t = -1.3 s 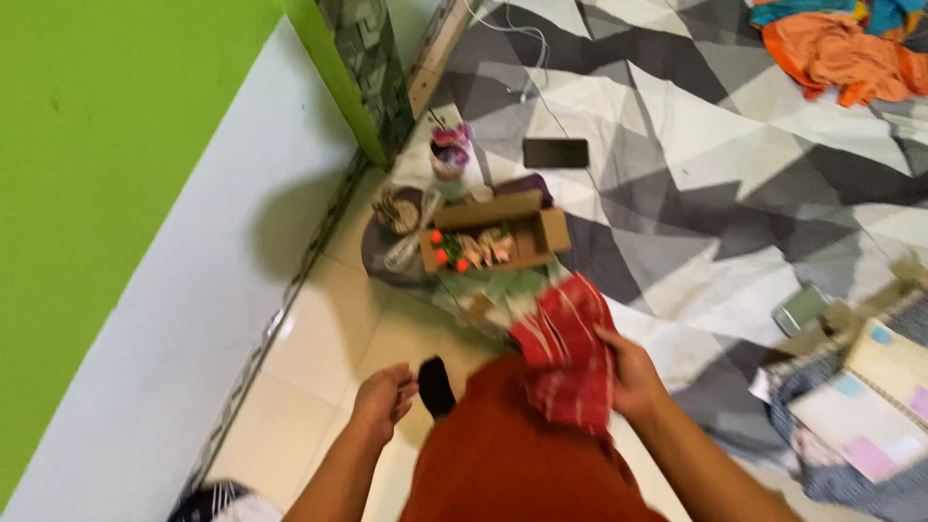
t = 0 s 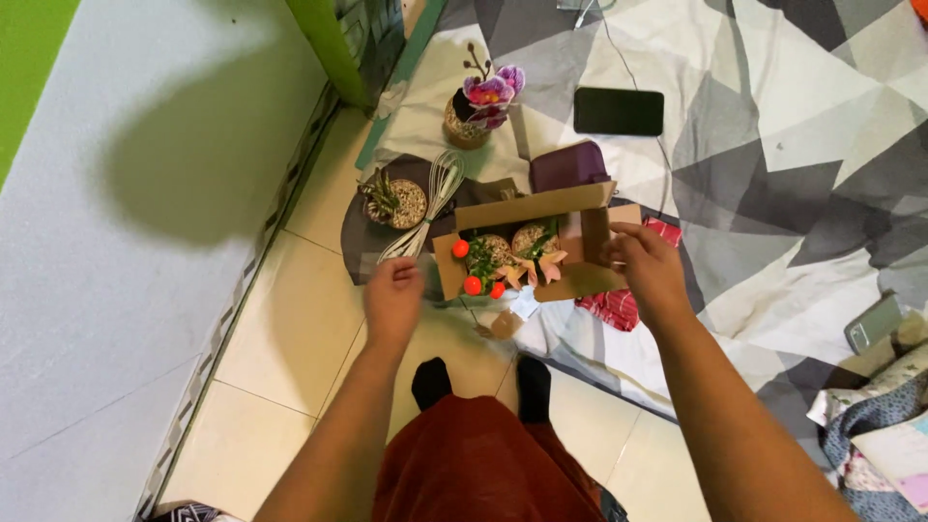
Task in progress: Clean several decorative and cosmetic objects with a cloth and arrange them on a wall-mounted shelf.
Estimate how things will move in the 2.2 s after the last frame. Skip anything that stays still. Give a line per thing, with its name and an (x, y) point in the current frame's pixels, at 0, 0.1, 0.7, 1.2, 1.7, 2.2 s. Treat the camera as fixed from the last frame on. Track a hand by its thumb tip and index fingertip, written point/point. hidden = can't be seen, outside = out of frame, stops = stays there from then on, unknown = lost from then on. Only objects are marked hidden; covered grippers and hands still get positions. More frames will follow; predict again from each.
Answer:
left hand: (419, 274)/(415, 262) (447, 262)/(442, 250) (483, 269)/(479, 253) (430, 291)/(428, 283) stops
right hand: (626, 234)/(613, 225) (616, 222)/(604, 214) (569, 238)/(561, 234) (503, 246)/(505, 241) (512, 253)/(512, 252) (523, 266)/(515, 242)

